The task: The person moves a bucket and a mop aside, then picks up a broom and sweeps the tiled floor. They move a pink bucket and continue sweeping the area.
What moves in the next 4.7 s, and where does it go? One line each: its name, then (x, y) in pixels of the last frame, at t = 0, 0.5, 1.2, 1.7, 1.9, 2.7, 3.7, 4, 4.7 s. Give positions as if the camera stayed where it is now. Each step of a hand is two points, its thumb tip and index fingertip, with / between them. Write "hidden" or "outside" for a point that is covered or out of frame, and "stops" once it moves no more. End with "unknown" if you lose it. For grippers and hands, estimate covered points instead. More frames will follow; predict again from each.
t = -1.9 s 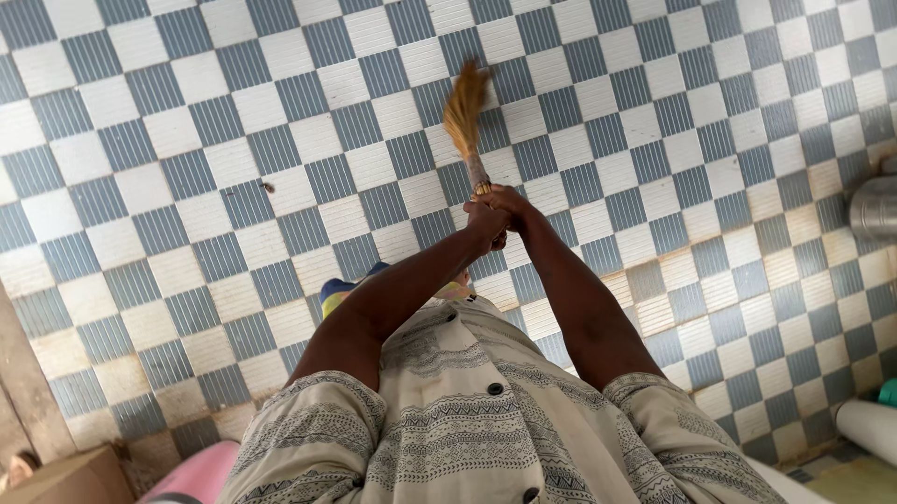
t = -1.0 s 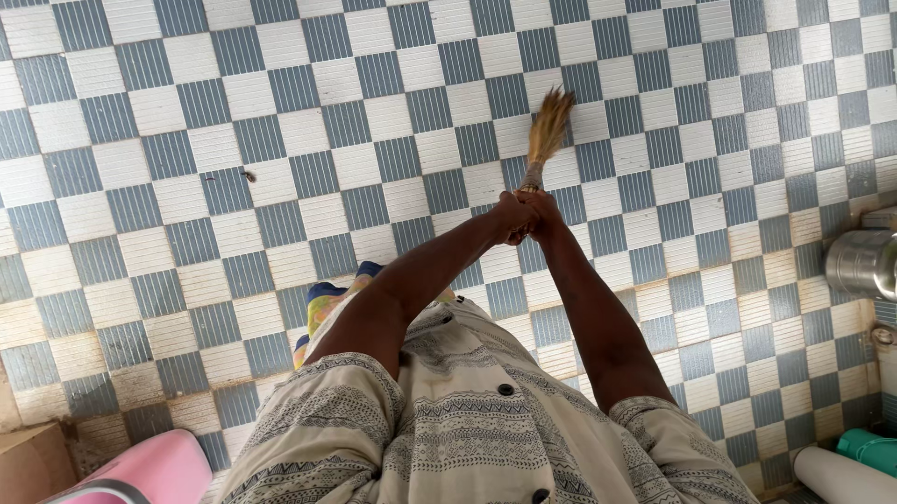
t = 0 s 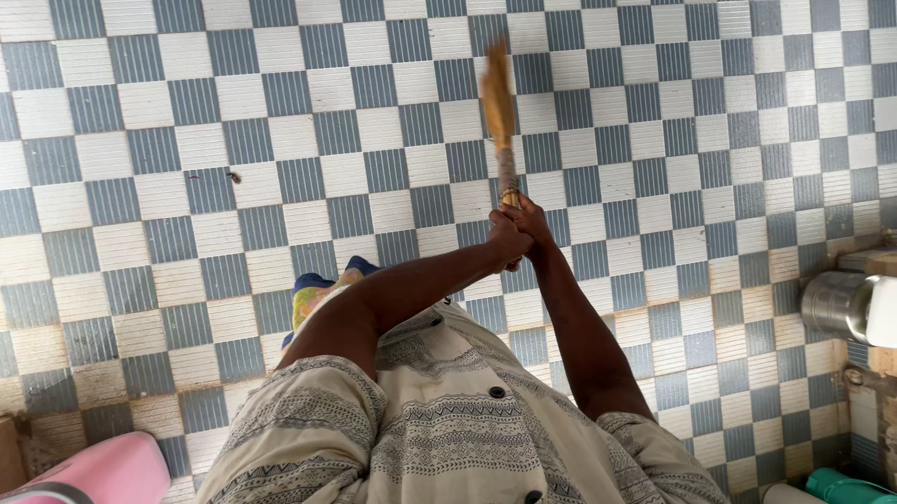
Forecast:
straw hand broom: (502, 134) (500, 152) (464, 100) (514, 94) (473, 69) (498, 14) outside outside outside
left hand: (530, 239)/(497, 218) (521, 217)/(504, 216) (519, 205)/(486, 193) (522, 173)/(495, 158) (503, 148)/(480, 145) (524, 117)/(497, 108) (506, 94)/(467, 88) (527, 102)/(495, 87) (519, 47)/(482, 51)
right hand: (503, 207)/(504, 198) (490, 204)/(491, 202) (483, 177)/(486, 164) (500, 144)/(501, 146) (476, 126)/(474, 127) (495, 90)/(499, 86) (467, 70)/(474, 57) (501, 66)/(509, 59) (483, 26)/(482, 29)

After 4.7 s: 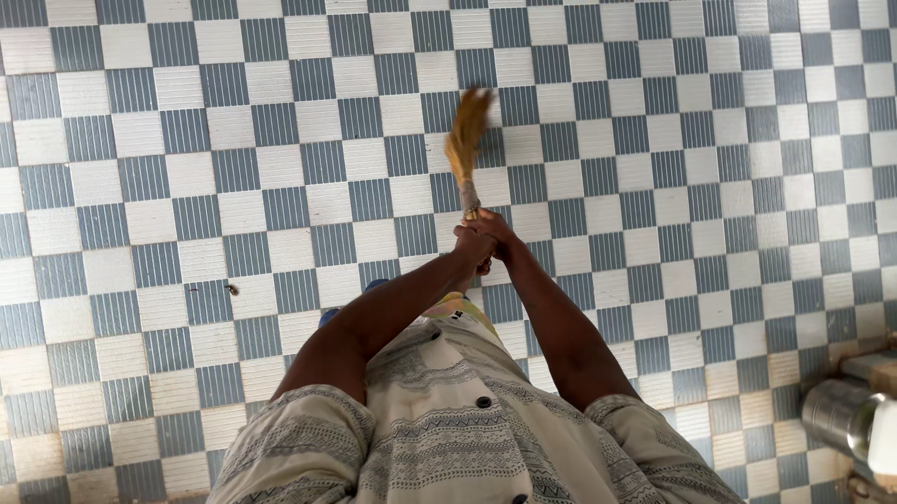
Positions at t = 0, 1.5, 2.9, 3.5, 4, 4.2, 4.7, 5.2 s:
straw hand broom: (462, 165) (486, 102) (492, 81) (547, 49) (559, 57) (523, 39) outside outside
left hand: (499, 245)/(464, 235) (540, 170)/(534, 176) (544, 154)/(542, 155) (584, 144)/(549, 127) (567, 133)/(539, 121) (551, 118)/(530, 118) (558, 86)/(521, 78) (552, 75)/(537, 76)
right hand: (464, 221)/(463, 218) (506, 158)/(504, 150) (511, 132)/(509, 128) (555, 114)/(558, 106) (546, 103)/(546, 107) (522, 92)/(522, 93) (520, 63)/(527, 53) (525, 43)/(525, 47)

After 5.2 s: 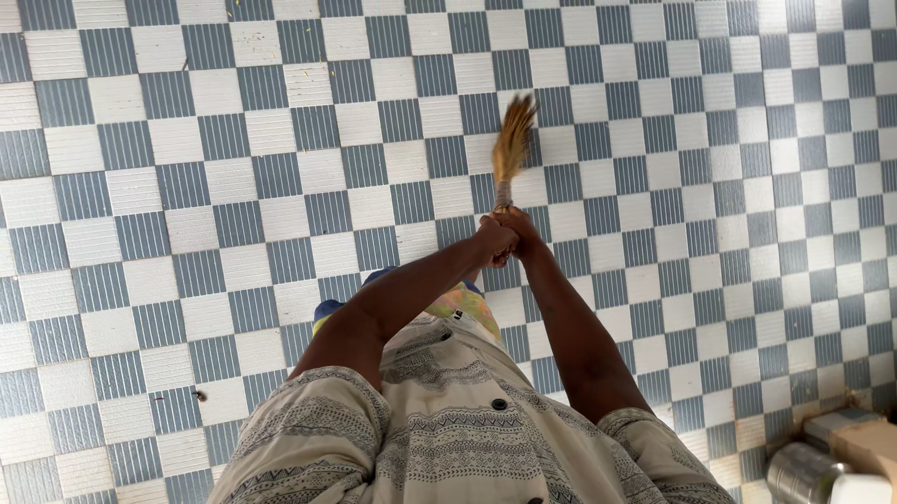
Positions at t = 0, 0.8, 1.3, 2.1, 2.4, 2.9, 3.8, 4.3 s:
straw hand broom: (505, 168) (509, 75) (536, 79) (520, 37) (574, 48) (506, 59) (580, 0) outside
left hand: (514, 244)/(500, 238) (557, 182)/(526, 170) (566, 155)/(536, 147) (598, 132)/(563, 130) (600, 128)/(574, 122) (573, 122)/(546, 127) (604, 74)/(570, 73) (550, 38)/(543, 48)
right hand: (487, 213)/(487, 213) (521, 153)/(527, 135) (535, 130)/(533, 129) (551, 118)/(552, 98) (571, 104)/(568, 101) (531, 113)/(524, 107) (573, 52)/(575, 46) (517, 25)/(513, 18)

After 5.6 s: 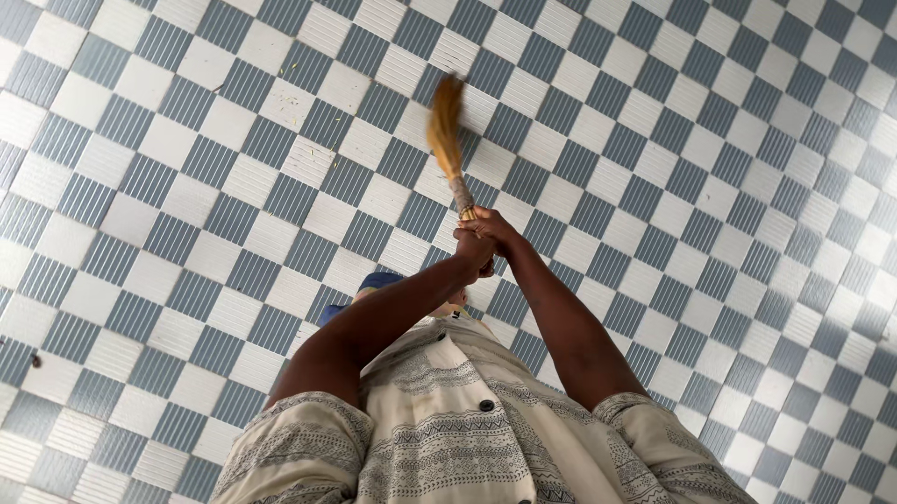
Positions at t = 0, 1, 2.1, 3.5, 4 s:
straw hand broom: (451, 164) (538, 168) (580, 112) (521, 45) (461, 5)
left hand: (496, 243)/(475, 237) (553, 230)/(541, 228) (582, 187)/(564, 171) (550, 111)/(529, 106) (528, 77)/(504, 81)
right hand: (460, 224)/(464, 211) (531, 208)/(531, 207) (562, 155)/(563, 150) (519, 90)/(521, 92) (487, 66)/(486, 57)

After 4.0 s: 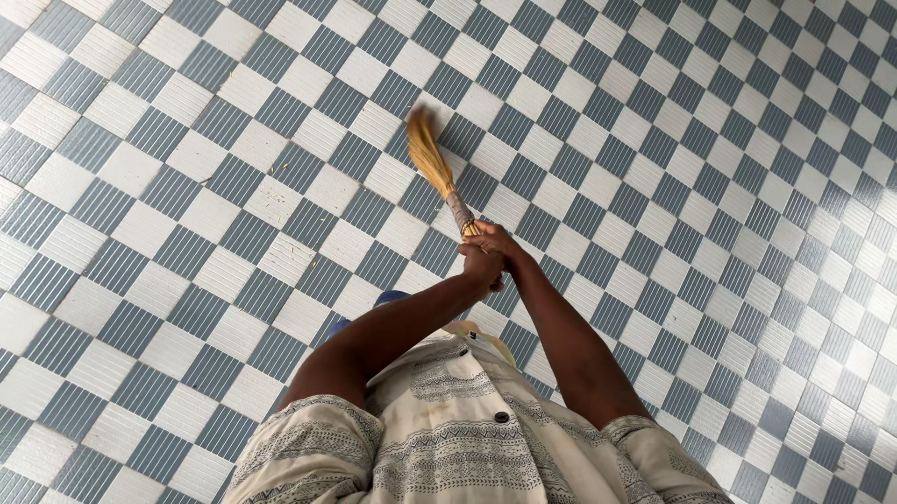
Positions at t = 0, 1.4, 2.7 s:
straw hand broom: (444, 183) (493, 127) (523, 115)
left hand: (503, 257)/(480, 252) (550, 190)/(533, 194) (578, 171)/(561, 167)
right hand: (465, 241)/(465, 226) (515, 181)/(512, 167) (544, 157)/(535, 151)

